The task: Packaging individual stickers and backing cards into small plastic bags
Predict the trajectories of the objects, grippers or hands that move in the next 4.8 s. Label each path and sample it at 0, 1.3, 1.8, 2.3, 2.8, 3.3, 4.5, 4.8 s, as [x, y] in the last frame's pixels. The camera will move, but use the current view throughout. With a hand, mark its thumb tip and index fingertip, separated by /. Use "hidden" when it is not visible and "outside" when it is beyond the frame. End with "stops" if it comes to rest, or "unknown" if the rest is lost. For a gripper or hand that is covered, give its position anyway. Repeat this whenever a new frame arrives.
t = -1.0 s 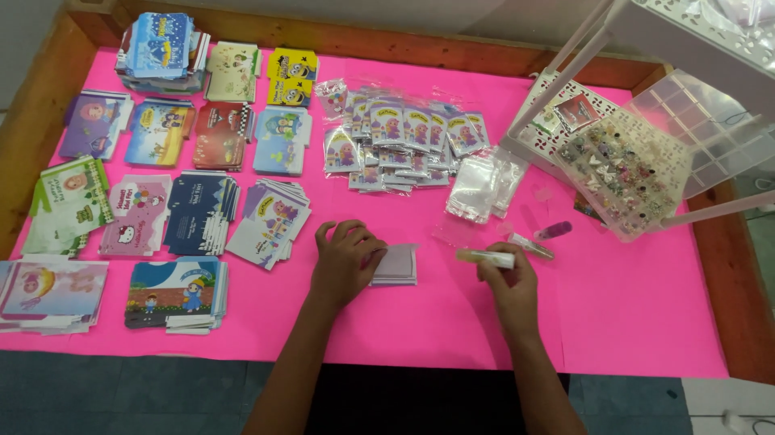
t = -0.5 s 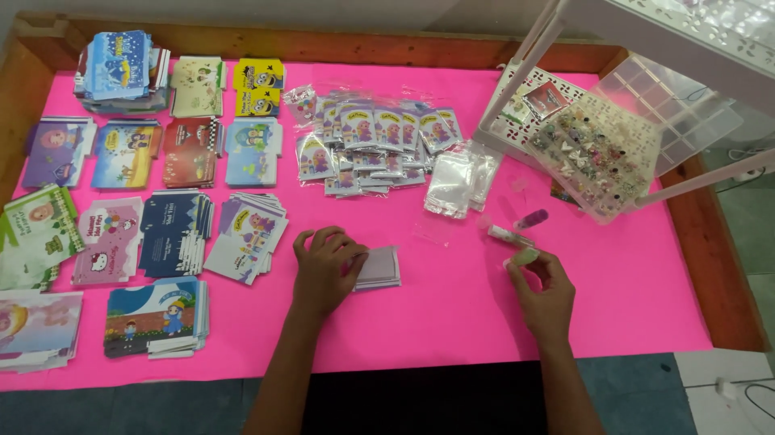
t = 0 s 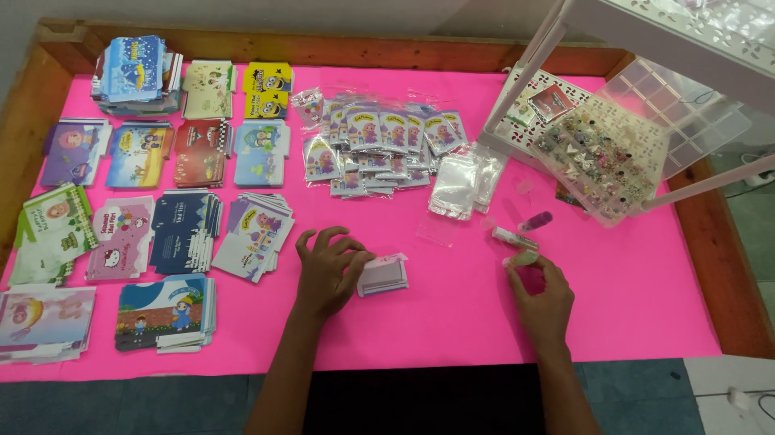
purple cartoon card envelope: [381, 274] [385, 274] [386, 273] [384, 274] [380, 258] [367, 262] [368, 252] [368, 253]
left hand: [363, 254]/[372, 262] [378, 287]/[377, 260] [378, 291]/[375, 260] [375, 292]/[373, 265] [372, 276]/[363, 269] [370, 266]/[362, 278] [361, 258]/[356, 263] [361, 259]/[356, 263]
right hand: [506, 266]/[526, 256] [394, 293]/[392, 262] [404, 281]/[398, 261] [399, 278]/[397, 254] [392, 267]/[394, 262] [385, 267]/[383, 252] [434, 242]/[440, 234] [440, 236]/[442, 233]

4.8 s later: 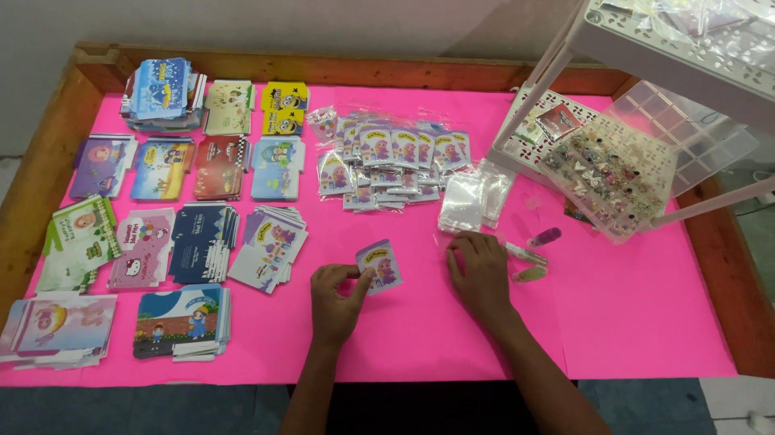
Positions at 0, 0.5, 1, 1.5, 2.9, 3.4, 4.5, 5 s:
purple cartoon card envelope: [379, 267] [379, 267] [381, 274] [389, 288] [391, 286] [398, 248] [387, 255] [388, 268]
small clear plastic bag: [451, 245] [450, 248] [445, 251] [384, 259] [380, 265] [383, 285] [387, 293] [391, 296]
left hand: [372, 273]/[367, 277] [372, 272]/[368, 278] [374, 279]/[362, 280] [383, 290]/[372, 292] [371, 270]/[376, 263] [386, 281]/[384, 277] [388, 284]/[385, 279] [382, 277]/[382, 282]
right hand: [450, 251]/[451, 249] [449, 261]/[452, 261] [445, 246]/[440, 253] [383, 250]/[378, 257] [398, 285]/[400, 284] [404, 247]/[410, 253] [394, 254]/[401, 257] [394, 268]/[393, 252]

